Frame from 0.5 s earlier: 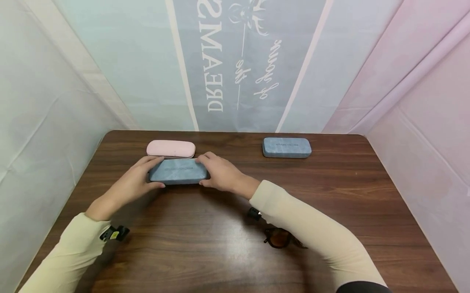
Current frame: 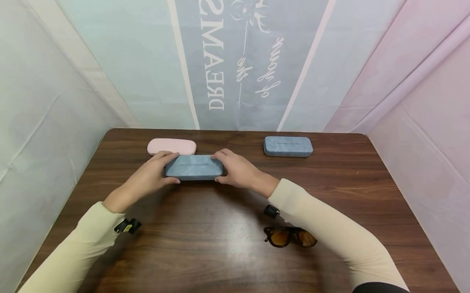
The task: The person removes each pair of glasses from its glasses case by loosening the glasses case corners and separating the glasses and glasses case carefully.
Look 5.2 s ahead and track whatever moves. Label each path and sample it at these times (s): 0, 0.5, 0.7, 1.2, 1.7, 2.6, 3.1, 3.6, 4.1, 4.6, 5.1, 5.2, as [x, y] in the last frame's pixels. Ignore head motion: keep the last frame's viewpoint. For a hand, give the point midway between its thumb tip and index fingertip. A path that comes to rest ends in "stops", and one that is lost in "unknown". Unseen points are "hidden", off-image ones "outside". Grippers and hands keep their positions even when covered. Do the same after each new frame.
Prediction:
blue glasses case: [194, 167] [207, 168] [212, 169] [225, 171] [232, 172] stops
left hand: [180, 168] [193, 167] [198, 168] [212, 170] [221, 172] stops
right hand: [215, 169] [227, 169] [232, 171] [245, 172] unknown

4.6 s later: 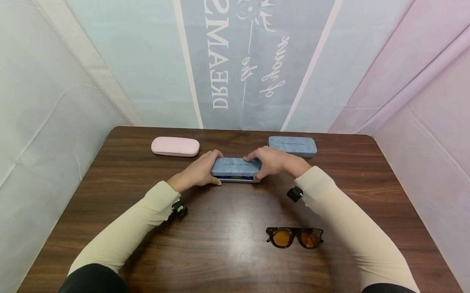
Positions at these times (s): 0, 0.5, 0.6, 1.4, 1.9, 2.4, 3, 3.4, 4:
right hand: [252, 169] [252, 166] [252, 166] [253, 163] [254, 159] [255, 157] [253, 158] [253, 155] [253, 150]

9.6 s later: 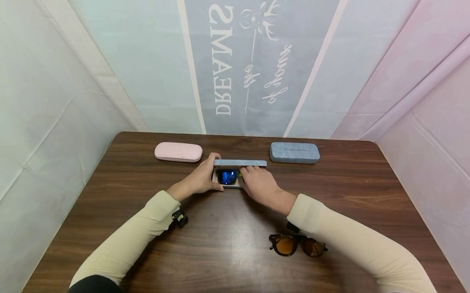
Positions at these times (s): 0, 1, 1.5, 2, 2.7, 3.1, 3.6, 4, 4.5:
black and green sunglasses with blue lenses: [239, 177] [238, 177] [237, 177] [237, 178] [238, 185] [235, 197] [232, 216] [231, 229] [225, 238]
right hand: [245, 180] [244, 178] [243, 178] [244, 178] [246, 185] [245, 197] [241, 216] [239, 228] [233, 236]

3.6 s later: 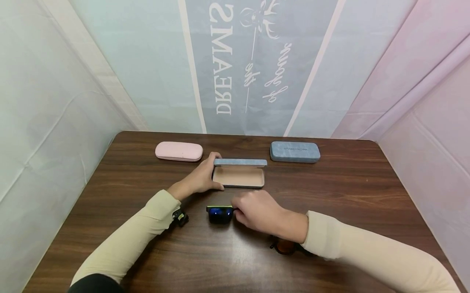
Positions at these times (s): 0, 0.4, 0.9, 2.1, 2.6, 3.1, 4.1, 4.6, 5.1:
black and green sunglasses with blue lenses: [233, 214] [232, 227] [225, 236] [220, 235] stops
right hand: [241, 215] [239, 227] [233, 235] [225, 234] [225, 235] [226, 235] [224, 228] [220, 226] [219, 221]

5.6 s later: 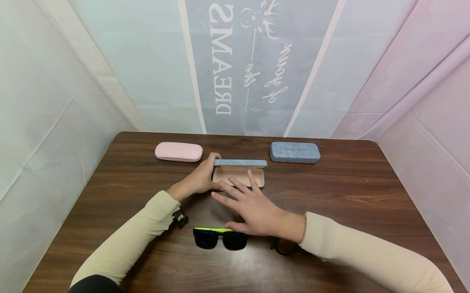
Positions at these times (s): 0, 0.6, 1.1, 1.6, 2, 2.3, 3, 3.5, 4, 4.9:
right hand: [221, 213] [229, 193] [237, 177] [245, 167] [250, 163] [252, 160] [253, 161] [252, 164] [252, 166] [253, 170]

